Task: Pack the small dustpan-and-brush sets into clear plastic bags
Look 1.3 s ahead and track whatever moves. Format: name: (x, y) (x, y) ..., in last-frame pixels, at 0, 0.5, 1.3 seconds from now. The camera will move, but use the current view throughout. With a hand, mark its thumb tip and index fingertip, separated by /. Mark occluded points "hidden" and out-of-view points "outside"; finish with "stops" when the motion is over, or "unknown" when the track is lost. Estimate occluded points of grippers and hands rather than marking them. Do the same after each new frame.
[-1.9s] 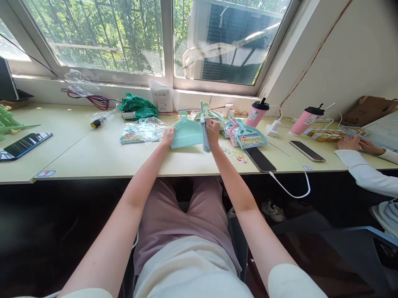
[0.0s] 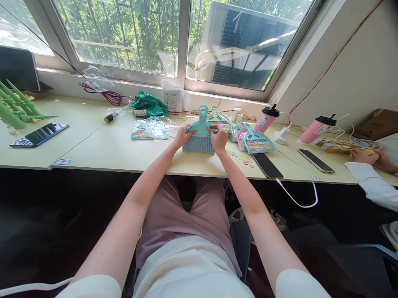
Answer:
mint green dustpan: (200, 134) (201, 134) (203, 143)
mint green hand brush: (200, 136) (201, 136) (203, 144)
left hand: (197, 130)/(192, 131) (197, 128)/(192, 133) (198, 148)/(198, 148)
right hand: (209, 128)/(209, 128) (203, 122)/(204, 124) (208, 130)/(210, 126)

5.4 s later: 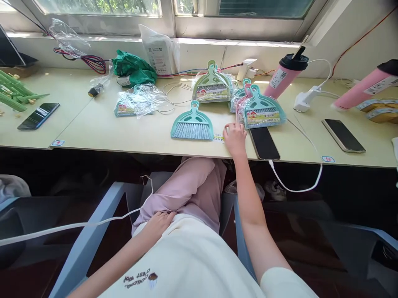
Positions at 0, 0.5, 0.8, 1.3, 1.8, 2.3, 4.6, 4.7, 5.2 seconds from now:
mint green dustpan: (193, 123) (193, 123) (193, 123) (193, 123) (193, 123) (193, 123) (179, 103) (179, 103) (178, 99)
mint green hand brush: (193, 125) (193, 125) (193, 125) (193, 125) (193, 125) (193, 125) (179, 105) (179, 105) (178, 101)
yellow printed label card: (223, 139) (223, 139) (223, 139) (225, 136) (226, 143) (231, 144) (231, 151) (232, 152) (207, 101)
right hand: (226, 130)/(225, 129) (225, 126)/(223, 131) (227, 128)/(224, 132) (227, 128)/(223, 131) (226, 144)/(229, 134) (231, 147)/(234, 140) (225, 149)/(227, 141) (226, 148)/(226, 141) (198, 107)/(205, 102)

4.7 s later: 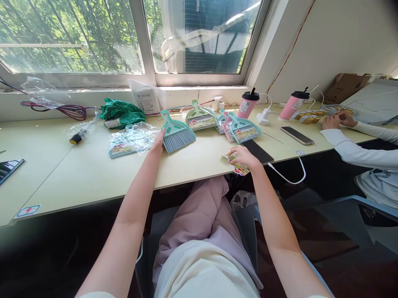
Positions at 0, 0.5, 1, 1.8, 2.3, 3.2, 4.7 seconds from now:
mint green dustpan: (177, 133) (176, 131) (167, 125) (171, 126) (173, 126) (177, 127) (181, 125)
mint green hand brush: (177, 135) (177, 132) (169, 126) (171, 126) (173, 125) (177, 125) (182, 124)
yellow printed label card: (237, 165) (207, 127) (189, 125) (180, 131) (180, 131) (183, 132) (187, 131)
left hand: (165, 126)/(168, 128) (163, 123)/(164, 124) (163, 123)/(161, 125) (173, 134)/(163, 126) (168, 122)/(169, 124) (181, 138)/(172, 126) (182, 137)/(173, 122)
right hand: (230, 163)/(228, 157) (199, 133)/(203, 128) (185, 124)/(188, 127) (184, 129)/(189, 132) (180, 128)/(184, 132) (188, 127)/(188, 129) (191, 129)/(192, 126)

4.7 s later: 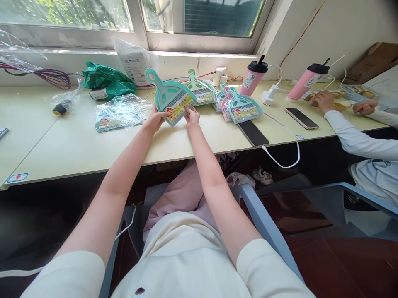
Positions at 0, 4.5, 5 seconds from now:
left hand: (172, 113)/(164, 96) (172, 112)/(164, 104) (172, 112)/(164, 105)

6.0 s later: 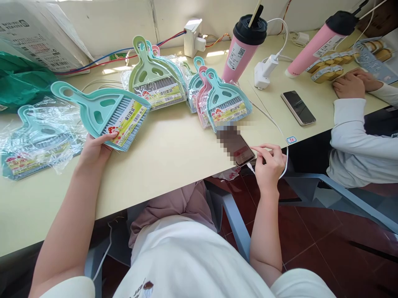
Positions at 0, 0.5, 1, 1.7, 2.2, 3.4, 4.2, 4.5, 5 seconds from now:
black smartphone with charging cable: (237, 146) (237, 146) (237, 146) (236, 146) (217, 159) (212, 162) (213, 160) (240, 155) (249, 141)
right hand: (260, 153)/(249, 147) (262, 155)/(248, 150) (262, 157)/(246, 150) (240, 156)/(254, 136) (219, 175)/(229, 153) (221, 154)/(214, 150) (219, 173)/(223, 150) (242, 167)/(255, 149) (254, 148)/(267, 137)

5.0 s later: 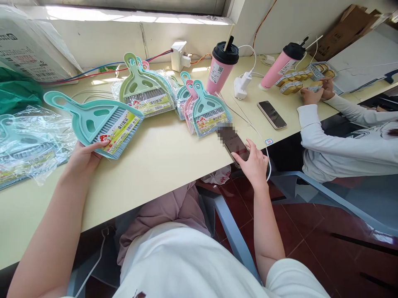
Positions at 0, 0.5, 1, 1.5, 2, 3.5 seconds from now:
mint green dustpan: (104, 125) (105, 126) (106, 126) (106, 126) (107, 124) (113, 131)
mint green hand brush: (105, 123) (106, 124) (107, 124) (106, 124) (107, 122) (112, 130)
black smartphone with charging cable: (234, 144) (235, 145) (235, 145) (235, 145) (233, 140) (228, 137)
right hand: (239, 151)/(250, 140) (266, 142)/(262, 150) unknown

